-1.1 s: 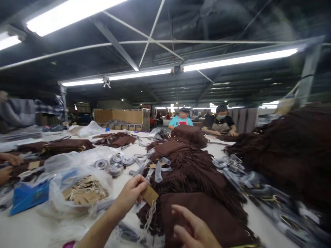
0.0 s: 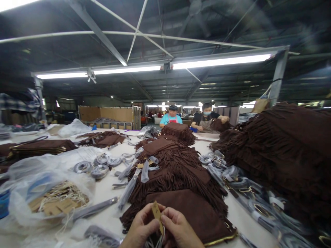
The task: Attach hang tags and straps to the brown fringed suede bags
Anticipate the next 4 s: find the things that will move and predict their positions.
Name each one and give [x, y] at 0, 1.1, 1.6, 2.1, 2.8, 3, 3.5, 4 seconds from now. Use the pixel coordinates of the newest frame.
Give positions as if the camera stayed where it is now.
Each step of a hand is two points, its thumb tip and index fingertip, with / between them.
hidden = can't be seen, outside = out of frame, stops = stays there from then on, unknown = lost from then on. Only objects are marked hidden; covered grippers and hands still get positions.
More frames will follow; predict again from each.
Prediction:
kraft paper hang tag with white string: [157, 214] [162, 213] [171, 203] [180, 194] [190, 195] [179, 206] [163, 245] [160, 240]
kraft paper hang tag with white string: hidden [152, 215] [73, 178] hidden hidden hidden hidden hidden
left hand: [161, 222]/[162, 209] [157, 221]/[158, 213] [78, 177]/[82, 171] unknown

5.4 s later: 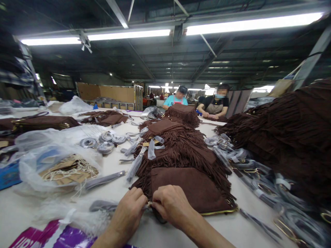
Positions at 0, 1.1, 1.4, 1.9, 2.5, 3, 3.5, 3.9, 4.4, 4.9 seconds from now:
left hand: [142, 203]/[145, 209] [145, 210]/[150, 214] [143, 199]/[146, 202] [147, 188]/[148, 193] [150, 198]/[148, 204] [151, 199]/[151, 205] [151, 199]/[149, 203] [149, 198]/[147, 202] [147, 197]/[146, 201] [147, 198]/[144, 200]
right hand: [155, 203]/[157, 207] [153, 216]/[155, 224] [157, 204]/[153, 202] [150, 193]/[151, 200] [151, 192]/[152, 197] [153, 193]/[152, 195] [153, 193]/[153, 195] [154, 193]/[153, 193] [155, 197]/[152, 193] [158, 194]/[155, 197]

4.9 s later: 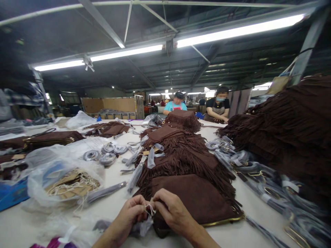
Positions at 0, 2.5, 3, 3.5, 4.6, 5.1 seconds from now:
brown fringed suede bag with gold zipper: [192, 198] [177, 199] [181, 195] stops
left hand: [146, 209]/[144, 211] [143, 208]/[149, 212] [95, 218]/[105, 214] [76, 245]/[94, 226] unknown
right hand: [157, 204]/[154, 207] [208, 222]/[205, 228] unknown

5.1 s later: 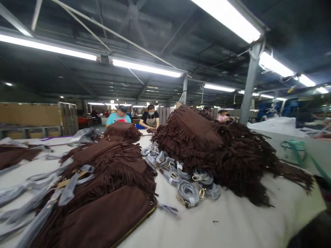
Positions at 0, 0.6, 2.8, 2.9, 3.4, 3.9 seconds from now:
brown fringed suede bag with gold zipper: [106, 217] [111, 217] [112, 210] [110, 213] [107, 214] [107, 216]

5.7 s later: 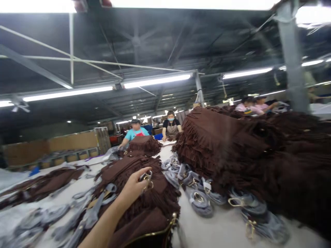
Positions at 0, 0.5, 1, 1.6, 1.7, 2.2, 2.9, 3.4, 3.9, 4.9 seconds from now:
brown fringed suede bag with gold zipper: hidden [135, 244] [136, 245] [136, 245] [136, 245] [137, 243] [135, 243] [135, 247] [127, 247] outside
coiled plastic-wrapped strap with gold clasps: [145, 180] [102, 230] outside outside outside outside [92, 247] outside outside outside
left hand: [149, 184]/[152, 171] [102, 237]/[109, 212] [109, 240]/[109, 246] outside/[110, 241] outside/[110, 242] outside/[108, 243] outside/[113, 247] [107, 240]/outside outside outside

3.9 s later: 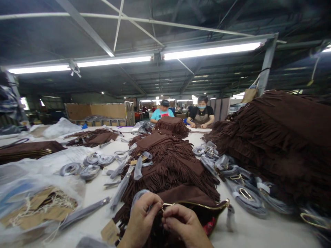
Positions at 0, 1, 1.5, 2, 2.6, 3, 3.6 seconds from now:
coiled plastic-wrapped strap with gold clasps: [141, 201] [138, 208] [138, 207] [138, 208] [137, 208] [137, 207] [145, 206]
left hand: [160, 201]/[160, 211] [162, 209]/[164, 220] [162, 210]/[162, 222] [161, 212]/[163, 225] [159, 206]/[161, 219] [161, 208]/[163, 221] [145, 200]/[152, 192]
right hand: [164, 220]/[164, 217] [168, 211]/[168, 204] [166, 211]/[168, 206] [169, 213]/[168, 211] [165, 213]/[166, 200] [166, 212]/[166, 216] [169, 210]/[169, 220]

